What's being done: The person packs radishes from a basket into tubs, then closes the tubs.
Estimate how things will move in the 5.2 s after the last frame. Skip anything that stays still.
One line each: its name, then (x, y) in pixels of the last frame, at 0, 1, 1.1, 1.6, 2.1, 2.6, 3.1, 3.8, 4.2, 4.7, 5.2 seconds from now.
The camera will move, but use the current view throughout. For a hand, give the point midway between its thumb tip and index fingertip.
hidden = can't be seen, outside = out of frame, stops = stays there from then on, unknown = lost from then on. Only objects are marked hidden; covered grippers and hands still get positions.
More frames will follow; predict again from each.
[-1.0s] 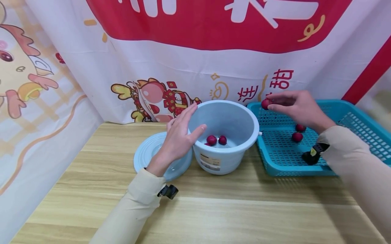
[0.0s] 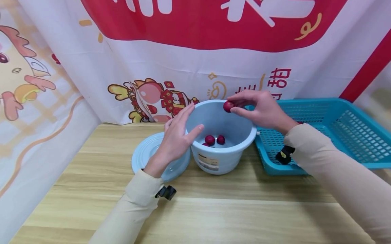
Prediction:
small red radish: (228, 106) (223, 111) (224, 111) (223, 112) (224, 121) hidden hidden hidden hidden hidden hidden
right hand: (226, 106) (222, 112) (222, 112) (222, 113) (222, 113) (222, 114) (225, 109) (276, 100) (286, 107) (291, 122) (290, 130)

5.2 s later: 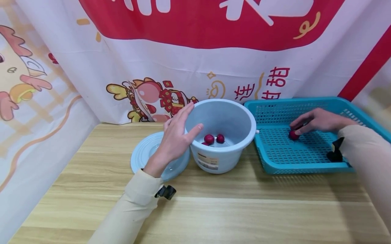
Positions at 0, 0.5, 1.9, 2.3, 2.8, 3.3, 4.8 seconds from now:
small red radish: (294, 135) (294, 132) (265, 99) (251, 94) (232, 104) (225, 112) (222, 117)
right hand: (289, 129) (288, 129) (264, 97) (250, 92) (231, 101) (223, 110) (220, 116)

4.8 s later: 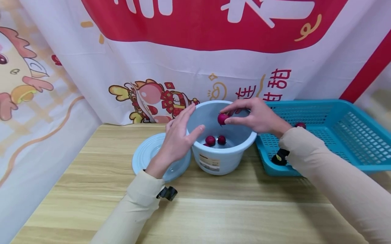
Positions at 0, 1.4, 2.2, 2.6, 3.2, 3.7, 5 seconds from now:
small red radish: (223, 119) (231, 146) hidden hidden hidden hidden hidden
right hand: (221, 117) (222, 118) (258, 103) (281, 103) (298, 116) (297, 120) (293, 129)

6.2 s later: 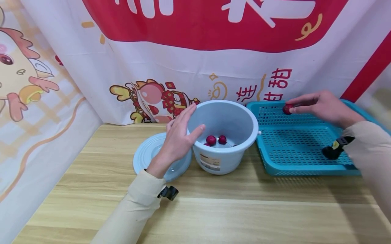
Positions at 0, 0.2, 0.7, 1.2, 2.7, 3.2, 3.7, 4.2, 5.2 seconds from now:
small red radish: (288, 108) (282, 105) (265, 101) (250, 99) (221, 110) (220, 111) (220, 112) (219, 122) hidden
right hand: (285, 106) (279, 102) (263, 98) (247, 97) (219, 110) (218, 111) (217, 112) (217, 112) (215, 110)

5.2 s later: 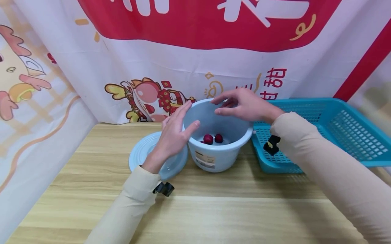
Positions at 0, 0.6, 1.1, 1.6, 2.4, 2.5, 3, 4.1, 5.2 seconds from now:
round light blue tub lid: (158, 156) (158, 156) (158, 156) (158, 156) (158, 156) (158, 156) (157, 157) (154, 158) (129, 138)
left hand: (192, 111) (174, 102) (138, 106) (119, 121) (117, 135) (118, 136) (124, 142) (126, 144) (105, 120)
right hand: (211, 109) (199, 100) (177, 96) (156, 94) (149, 123) (152, 126) (154, 135) unknown

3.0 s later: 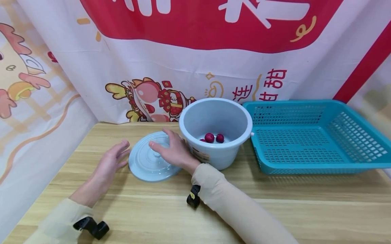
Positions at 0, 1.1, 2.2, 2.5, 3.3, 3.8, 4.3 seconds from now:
round light blue tub lid: (157, 156) (154, 157) (130, 137) (127, 122) (187, 103) (217, 115) hidden
left hand: (124, 141) (126, 143) (106, 119) (105, 105) (159, 90) (192, 102) unknown

